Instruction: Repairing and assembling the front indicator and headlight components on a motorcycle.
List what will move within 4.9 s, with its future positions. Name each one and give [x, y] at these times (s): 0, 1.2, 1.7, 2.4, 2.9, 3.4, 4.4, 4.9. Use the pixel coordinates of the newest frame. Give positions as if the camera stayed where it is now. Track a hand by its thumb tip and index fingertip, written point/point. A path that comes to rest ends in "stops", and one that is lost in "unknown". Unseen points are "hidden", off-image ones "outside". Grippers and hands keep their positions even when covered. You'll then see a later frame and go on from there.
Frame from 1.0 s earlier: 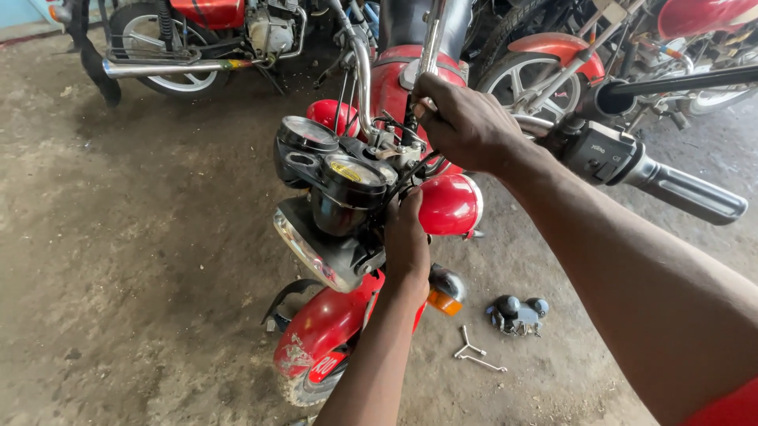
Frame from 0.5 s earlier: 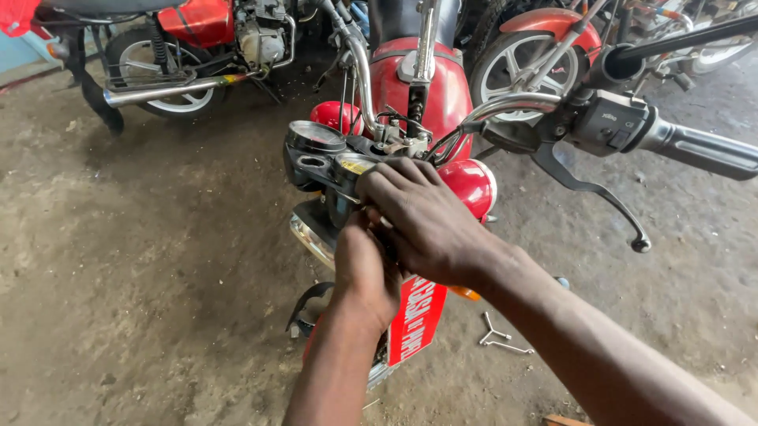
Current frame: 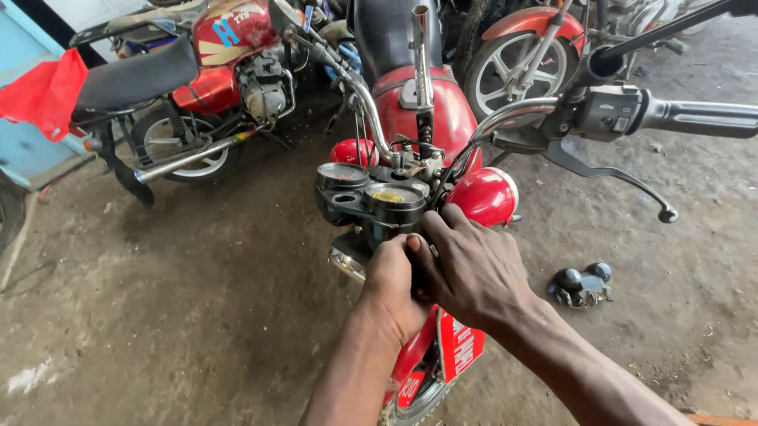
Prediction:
small metal spanner: hidden [480, 228] [450, 230] [448, 229] [443, 231] hidden hidden [446, 227]
left hand: [420, 237]/[406, 255] [418, 194]/[409, 201] [416, 193]/[408, 204] [417, 197]/[413, 204] [417, 194]/[412, 204] stops
right hand: [413, 243]/[429, 245] [479, 233]/[459, 238] [463, 244]/[462, 236] [466, 237]/[459, 233] [460, 237]/[458, 237] [417, 233]/[416, 225] [423, 241]/[424, 238] [463, 234]/[462, 231]

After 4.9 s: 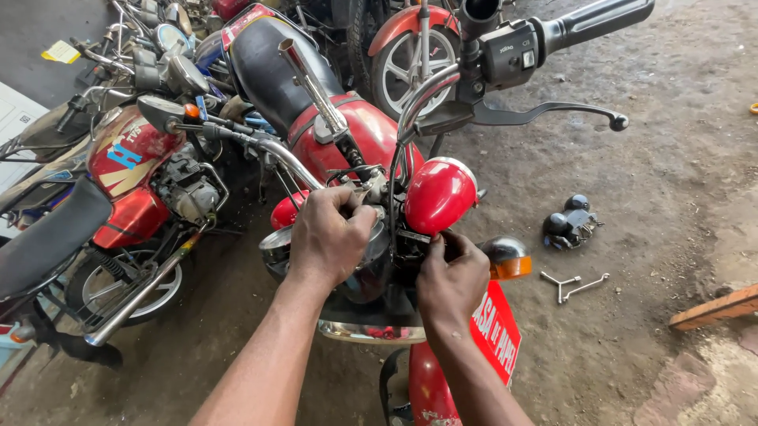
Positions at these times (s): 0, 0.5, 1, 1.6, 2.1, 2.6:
small metal spanner: [417, 237] [407, 243] hidden hidden hidden [426, 254]
right hand: [437, 235]/[435, 233] [418, 245]/[410, 240] [403, 274]/[402, 263] [417, 265]/[403, 255] [431, 253]/[428, 245] [449, 244]/[449, 238]

